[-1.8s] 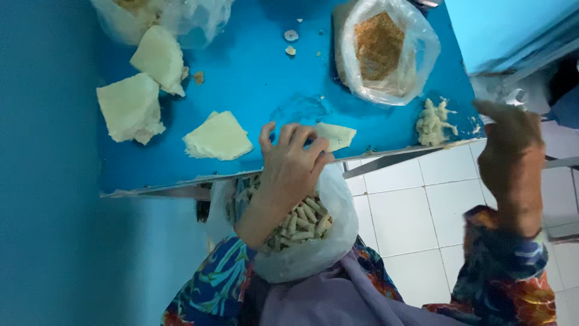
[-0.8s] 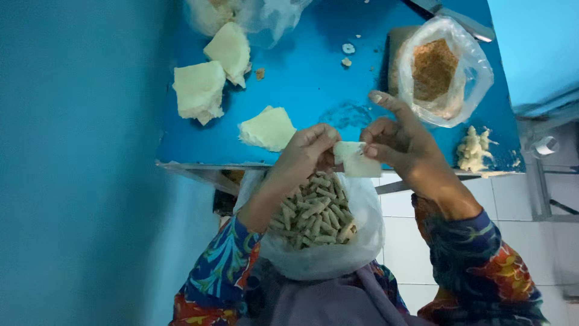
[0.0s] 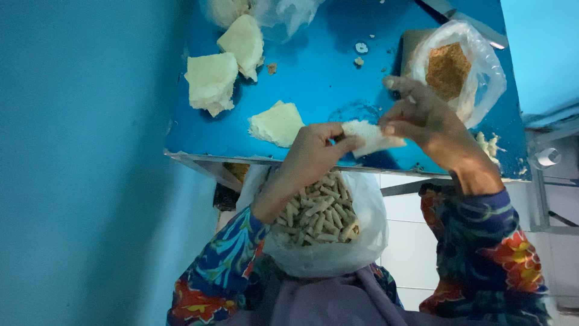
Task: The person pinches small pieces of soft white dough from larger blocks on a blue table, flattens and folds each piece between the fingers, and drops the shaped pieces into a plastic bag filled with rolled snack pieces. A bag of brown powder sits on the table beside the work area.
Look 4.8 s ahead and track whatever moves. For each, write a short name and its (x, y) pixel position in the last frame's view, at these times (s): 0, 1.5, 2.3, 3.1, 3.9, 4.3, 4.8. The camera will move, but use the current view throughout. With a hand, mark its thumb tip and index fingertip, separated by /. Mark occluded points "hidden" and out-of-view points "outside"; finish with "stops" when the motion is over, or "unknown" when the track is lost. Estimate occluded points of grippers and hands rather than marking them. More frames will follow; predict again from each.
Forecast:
thin white dough wrapper: (371, 138) (358, 140) (358, 140) (346, 138) (361, 137) (359, 134) (359, 130)
left hand: (359, 143)/(351, 145) (327, 156)/(337, 151) (326, 155)/(341, 148) (332, 149)/(337, 148) (343, 150)/(348, 141) (344, 144)/(345, 148) (345, 144)/(351, 141)
right hand: (389, 125)/(390, 83) (391, 141)/(366, 129) (425, 85)/(437, 56) (351, 139)/(354, 123) (386, 145)/(382, 113) (378, 149)/(374, 110) (379, 156)/(371, 115)

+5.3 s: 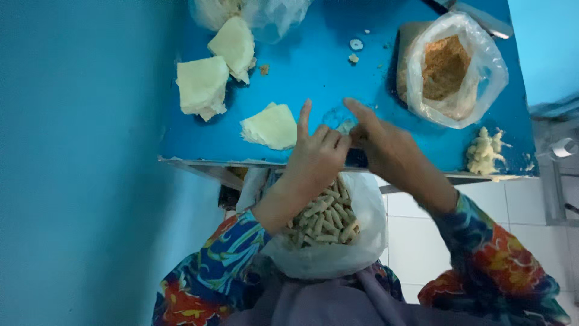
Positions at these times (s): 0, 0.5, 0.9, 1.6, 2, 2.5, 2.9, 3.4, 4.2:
thin white dough wrapper: (346, 130) (348, 142) (347, 129) (341, 115) hidden hidden hidden hidden hidden
thin white dough wrapper: hidden hidden hidden hidden (266, 123) (341, 94) (346, 143) (355, 155) (344, 152)
left hand: (336, 142)/(336, 144) (341, 132)/(338, 131) (331, 137)/(331, 138) (277, 105)/(275, 86) (246, 121)/(247, 102) (258, 128)/(248, 110) (327, 148)/(319, 119) (352, 155)/(344, 145) (333, 148)/(344, 137)
right hand: (360, 142)/(351, 99) (355, 136)/(355, 86) (362, 134)/(356, 98) (353, 121)/(348, 77) (272, 143)/(264, 85) (353, 80)/(346, 63) (362, 133)/(363, 102) (368, 150)/(376, 115) (365, 158)/(385, 115)

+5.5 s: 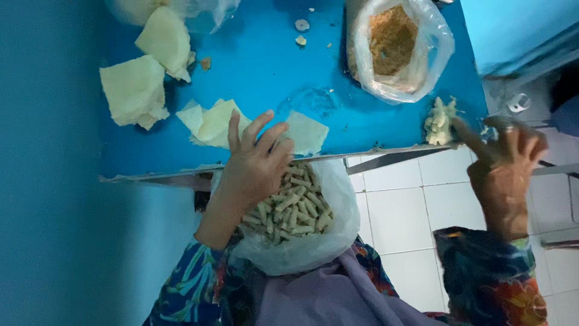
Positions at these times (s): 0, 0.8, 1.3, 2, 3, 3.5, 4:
thin white dough wrapper: (305, 134) (305, 134) (305, 134) (305, 134) (309, 128) (308, 127) (306, 120)
left hand: (290, 156)/(288, 148) (278, 157)/(287, 144) (281, 148)/(271, 138) (278, 144)/(267, 139) (288, 145)/(287, 139) (290, 157)/(294, 131) (296, 137)/(298, 133)
right hand: (497, 157)/(460, 132) (315, 115)/(281, 110) (399, 54)/(396, 39) (387, 36)/(399, 15) (326, 126)/(315, 91) (318, 136)/(308, 96) (324, 149)/(305, 110)

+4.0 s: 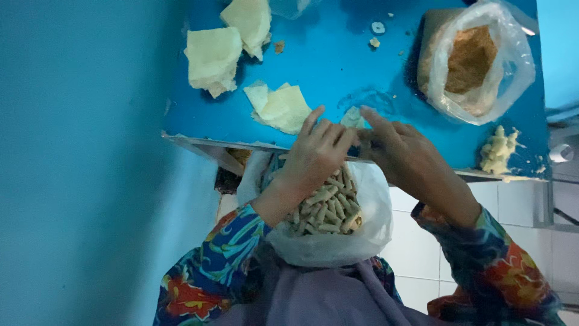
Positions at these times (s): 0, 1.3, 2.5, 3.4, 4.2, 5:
thin white dough wrapper: (263, 99) (263, 99) (306, 98) (364, 130) stops
left hand: (344, 137)/(348, 135) (334, 132)/(343, 124) (285, 91)/(285, 93) (335, 158)/(333, 143) (337, 161)/(346, 143) (341, 139)/(338, 132)
right hand: (372, 154)/(366, 114) (365, 131)/(361, 95) (344, 122)/(355, 71) (558, 173)/(525, 145) (419, 133)/(384, 120) (494, 76)/(489, 62)

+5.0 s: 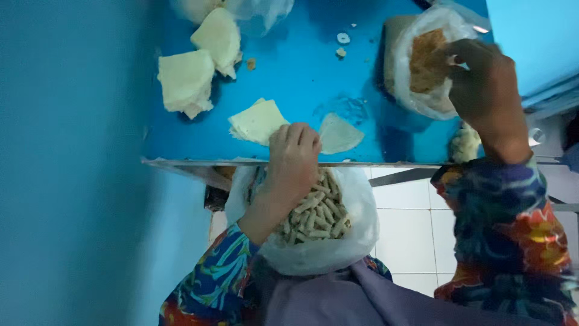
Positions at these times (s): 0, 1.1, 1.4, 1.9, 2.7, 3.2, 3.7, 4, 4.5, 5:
left hand: (320, 144)/(317, 138) (323, 145)/(315, 135) (322, 144)/(315, 142) (330, 149)/(335, 142) (327, 132)/(332, 129) (328, 127)/(331, 123) (322, 128)/(325, 129) (329, 146)/(327, 147) (281, 123)/(275, 106) (256, 140)/(257, 136)
right hand: (448, 75)/(442, 63) (359, 123)/(360, 100) (357, 143)/(339, 123) (371, 134)/(366, 101) (342, 136)/(325, 89) (350, 130)/(340, 93) (350, 136)/(341, 100) (360, 141)/(348, 114) (352, 129)/(342, 86) (274, 133)/(256, 90)

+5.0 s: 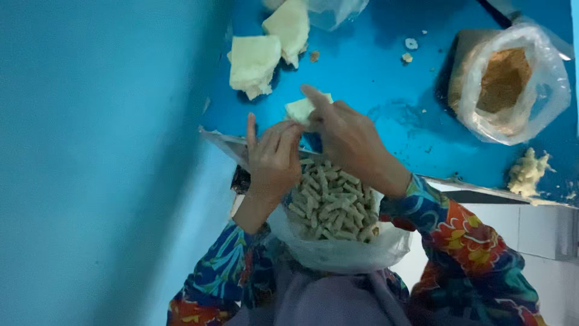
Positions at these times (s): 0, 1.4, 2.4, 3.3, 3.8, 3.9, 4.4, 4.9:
thin white dough wrapper: (303, 111) (389, 147) (402, 147) (399, 148) (396, 157) stops
left hand: (297, 132)/(298, 127) (386, 138)/(381, 131) (389, 158)/(387, 153) (374, 166)/(378, 156) (373, 177)/(380, 160) (370, 178)/(378, 160) (371, 176)/(381, 163) (373, 174)/(376, 159)
right hand: (315, 128)/(308, 83) (399, 146)/(422, 115) (400, 159)/(430, 133) (461, 166)/(478, 134) (561, 245)/(532, 206) (554, 241)/(533, 200) (434, 159)/(404, 141) (465, 132)/(448, 117)

